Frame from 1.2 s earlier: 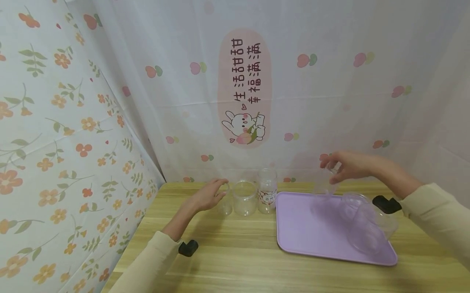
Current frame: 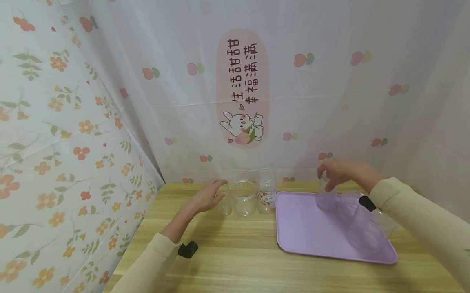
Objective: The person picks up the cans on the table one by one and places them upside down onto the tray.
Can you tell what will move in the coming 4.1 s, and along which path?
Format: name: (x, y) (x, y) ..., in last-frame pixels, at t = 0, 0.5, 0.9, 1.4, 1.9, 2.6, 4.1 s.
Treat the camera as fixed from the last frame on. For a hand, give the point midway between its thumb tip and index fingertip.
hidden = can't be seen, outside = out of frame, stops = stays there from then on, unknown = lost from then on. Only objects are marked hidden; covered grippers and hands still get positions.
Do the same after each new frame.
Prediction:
tall slim clear plastic can: (225, 199) (225, 199) (225, 199) (225, 199) (225, 199) (224, 198) (215, 200)
left hand: (228, 188) (228, 188) (228, 188) (228, 188) (228, 189) (228, 189) (215, 189)
right hand: (326, 186) (326, 188) (328, 189) (327, 187) (327, 184) (333, 176) (345, 176)

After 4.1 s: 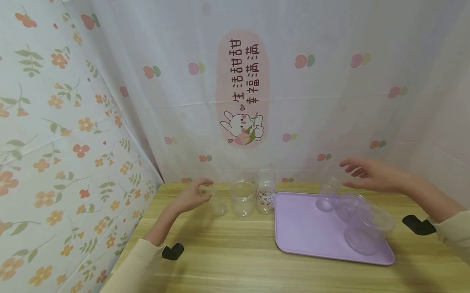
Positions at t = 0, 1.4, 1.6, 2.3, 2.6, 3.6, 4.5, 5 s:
tall slim clear plastic can: (215, 200) (209, 185) (211, 185) (217, 180) (222, 180) (234, 175) (246, 172) (248, 171)
left hand: (215, 189) (197, 179) (198, 178) (203, 176) (207, 175) (219, 170) (230, 167) (233, 166)
right hand: (345, 177) (358, 173) (358, 172) (354, 170) (351, 170) (339, 165) (321, 165) (316, 164)

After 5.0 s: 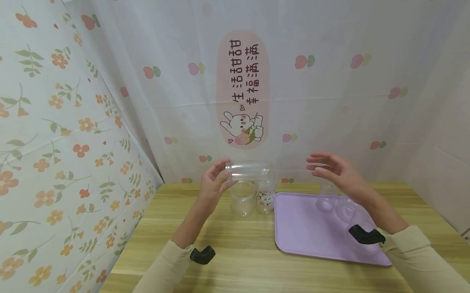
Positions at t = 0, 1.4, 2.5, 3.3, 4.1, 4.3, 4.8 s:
tall slim clear plastic can: (248, 171) (250, 175) (270, 178) (272, 179) (282, 178) (285, 178) (293, 177)
left hand: (232, 166) (233, 170) (253, 172) (251, 174) (241, 174) stops
right hand: (315, 164) (310, 170) (286, 176) (288, 177) (300, 177) (303, 177) (311, 176)

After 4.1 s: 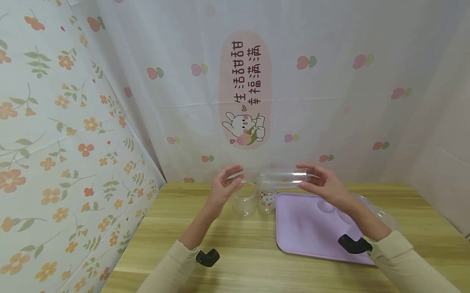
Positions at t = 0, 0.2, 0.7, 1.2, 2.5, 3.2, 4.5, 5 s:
tall slim clear plastic can: (283, 178) (286, 178) (295, 178) (303, 181) (310, 189) (318, 192) (333, 202) (336, 207)
left hand: (243, 174) (241, 173) (242, 175) (245, 182) (248, 188) stops
right hand: (301, 177) (305, 177) (312, 177) (320, 180) (326, 186) (330, 188) (335, 196) (337, 202)

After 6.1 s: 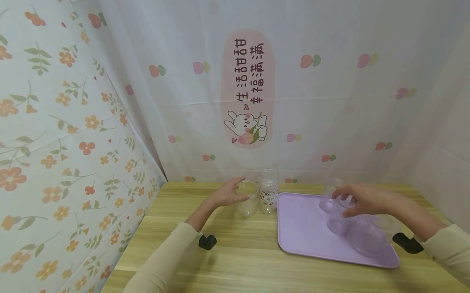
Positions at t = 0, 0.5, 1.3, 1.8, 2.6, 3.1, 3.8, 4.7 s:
wide clear plastic can: (246, 199) (246, 198) (240, 198) (226, 188) (229, 184) (236, 181) (246, 179) (257, 178)
left hand: (250, 187) (252, 188) (245, 188) (223, 184) (215, 180) (221, 175) (232, 172) (241, 171)
right hand: (341, 210) (340, 209) (348, 194) (363, 187) (385, 174) (375, 172) (352, 170) (326, 171)

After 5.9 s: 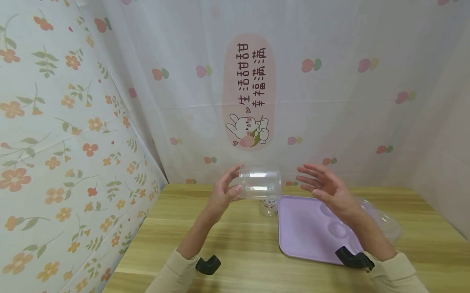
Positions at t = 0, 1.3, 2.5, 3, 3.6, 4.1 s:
wide clear plastic can: (261, 183) (281, 190) (285, 191) (291, 191) (297, 184) (299, 185)
left hand: (244, 176) (264, 183) (256, 176) (255, 170) (269, 173) (276, 179)
right hand: (311, 180) (292, 187) (297, 189) (305, 186) (310, 179) (312, 178)

